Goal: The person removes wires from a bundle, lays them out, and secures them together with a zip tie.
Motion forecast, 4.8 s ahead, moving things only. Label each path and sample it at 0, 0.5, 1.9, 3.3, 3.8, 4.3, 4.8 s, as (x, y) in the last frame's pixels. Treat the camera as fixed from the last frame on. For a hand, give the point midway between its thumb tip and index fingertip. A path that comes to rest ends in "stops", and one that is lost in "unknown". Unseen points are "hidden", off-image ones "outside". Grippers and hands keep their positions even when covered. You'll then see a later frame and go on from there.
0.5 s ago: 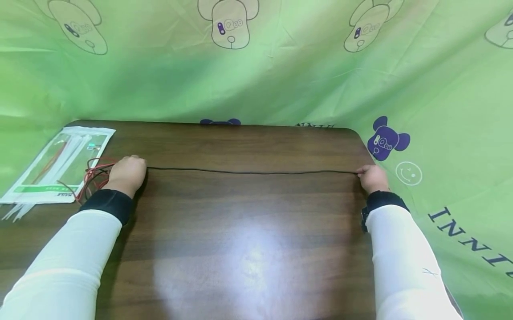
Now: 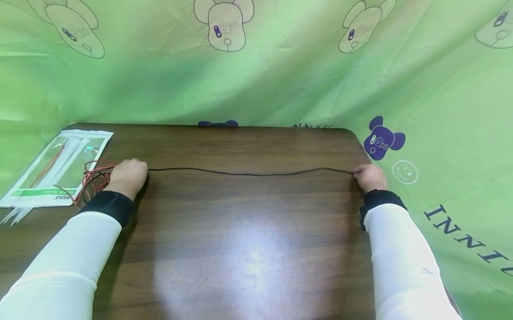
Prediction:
black wire: (252, 174) (243, 180) stops
tangled wire bundle: (93, 181) (93, 181) (86, 190) (186, 230) (189, 228) (166, 214) (152, 212)
left hand: (134, 172) (130, 169) (104, 181) (216, 198) (218, 195) (193, 187) (177, 185)
right hand: (360, 173) (346, 159) (245, 231) (223, 190) (234, 188) (268, 168) (282, 168)

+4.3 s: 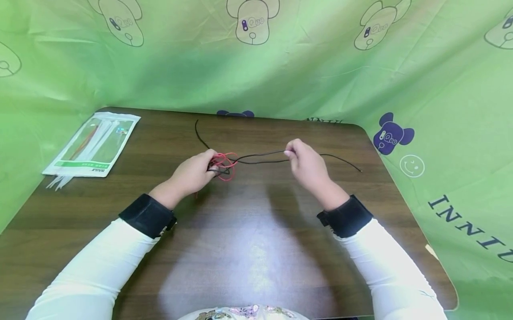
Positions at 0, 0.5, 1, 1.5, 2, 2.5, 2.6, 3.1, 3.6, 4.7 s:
black wire: (244, 156) (240, 158) (239, 155) (243, 157) (247, 161) (254, 160) (255, 160) (262, 161) (268, 157) (276, 158)
tangled wire bundle: (222, 166) (214, 163) (211, 158) (206, 160) (211, 166) (216, 171) (215, 172) (208, 170) (204, 167) (188, 169)
left hand: (217, 167) (204, 165) (204, 151) (204, 155) (213, 164) (213, 171) (215, 173) (208, 171) (199, 166) (184, 174)
right hand: (287, 152) (299, 152) (311, 149) (321, 152) (328, 149) (339, 145) (341, 145) (354, 148) (365, 145) (380, 145)

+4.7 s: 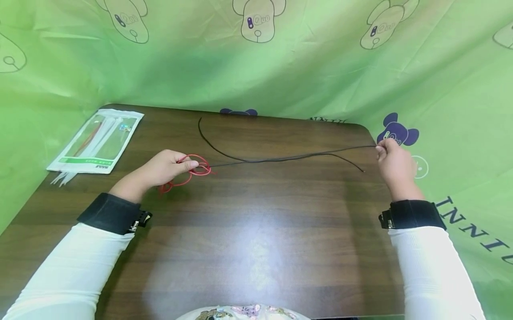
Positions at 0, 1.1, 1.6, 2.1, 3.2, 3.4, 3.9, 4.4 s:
black wire: (281, 157) (278, 152) (274, 151) (272, 154) (274, 157) (273, 157) (274, 159) (288, 190)
tangled wire bundle: (192, 167) (182, 161) (181, 158) (173, 160) (171, 163) (171, 163) (166, 156) (168, 163)
left hand: (188, 172) (179, 164) (176, 159) (169, 162) (173, 157) (170, 160) stops

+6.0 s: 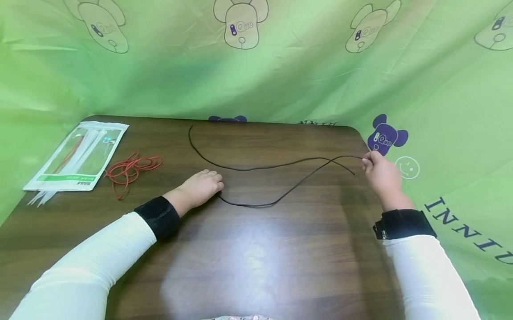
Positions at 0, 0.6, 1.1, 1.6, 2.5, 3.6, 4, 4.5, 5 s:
black wire: (285, 195) (279, 177) (263, 166) (260, 154) (263, 154) (264, 156) (264, 160) stops
left hand: (213, 191) (184, 174) (161, 153) (157, 139) (174, 137) (179, 142) (181, 144) (187, 143) (160, 159)
right hand: (371, 159) (375, 167) (362, 173) (358, 163) (351, 160) (346, 165) (344, 165) (341, 155) (313, 183)

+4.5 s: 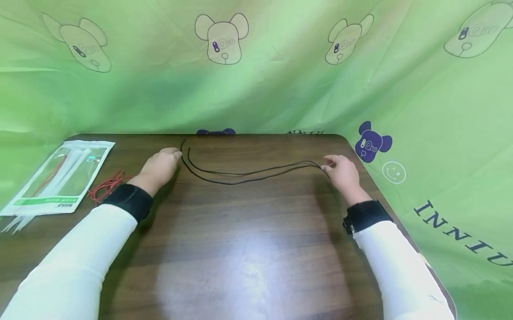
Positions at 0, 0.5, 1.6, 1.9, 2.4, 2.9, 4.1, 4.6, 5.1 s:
tangled wire bundle: (107, 188) (107, 188) (132, 181) (133, 186) (144, 181) (187, 181) (209, 192) (207, 194) (202, 194)
left hand: (173, 157) (145, 174) (124, 188) (121, 193) (140, 184) (181, 184) (209, 201) (202, 193) (208, 181)
right hand: (327, 162) (300, 191) (252, 226) (252, 223) (253, 209) (235, 196) (233, 188) (238, 187) (254, 182)

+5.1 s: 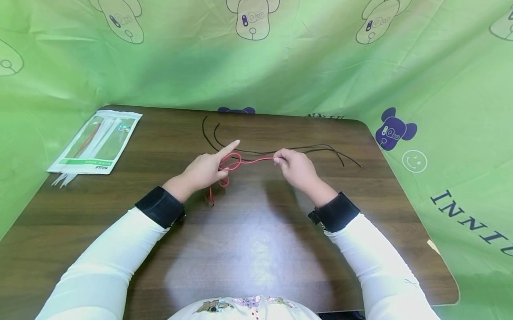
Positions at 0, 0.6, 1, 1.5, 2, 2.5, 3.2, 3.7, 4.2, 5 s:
tangled wire bundle: (227, 167) (228, 177) (225, 174) (219, 171) (214, 162) (211, 158) (199, 160) (197, 161) (183, 164) (189, 164)
red wire: (250, 162) (251, 165) (251, 160) (250, 156) (249, 157) (249, 158) (256, 157) (261, 155) (265, 153) (269, 150)
left hand: (231, 157) (228, 178) (229, 171) (211, 175) (211, 168) (218, 155) (198, 165) (190, 157) (194, 165) (183, 159)
right hand: (275, 160) (281, 156) (284, 152) (292, 143) (305, 142) (310, 145) (332, 144) (346, 144) (353, 142) (365, 140)

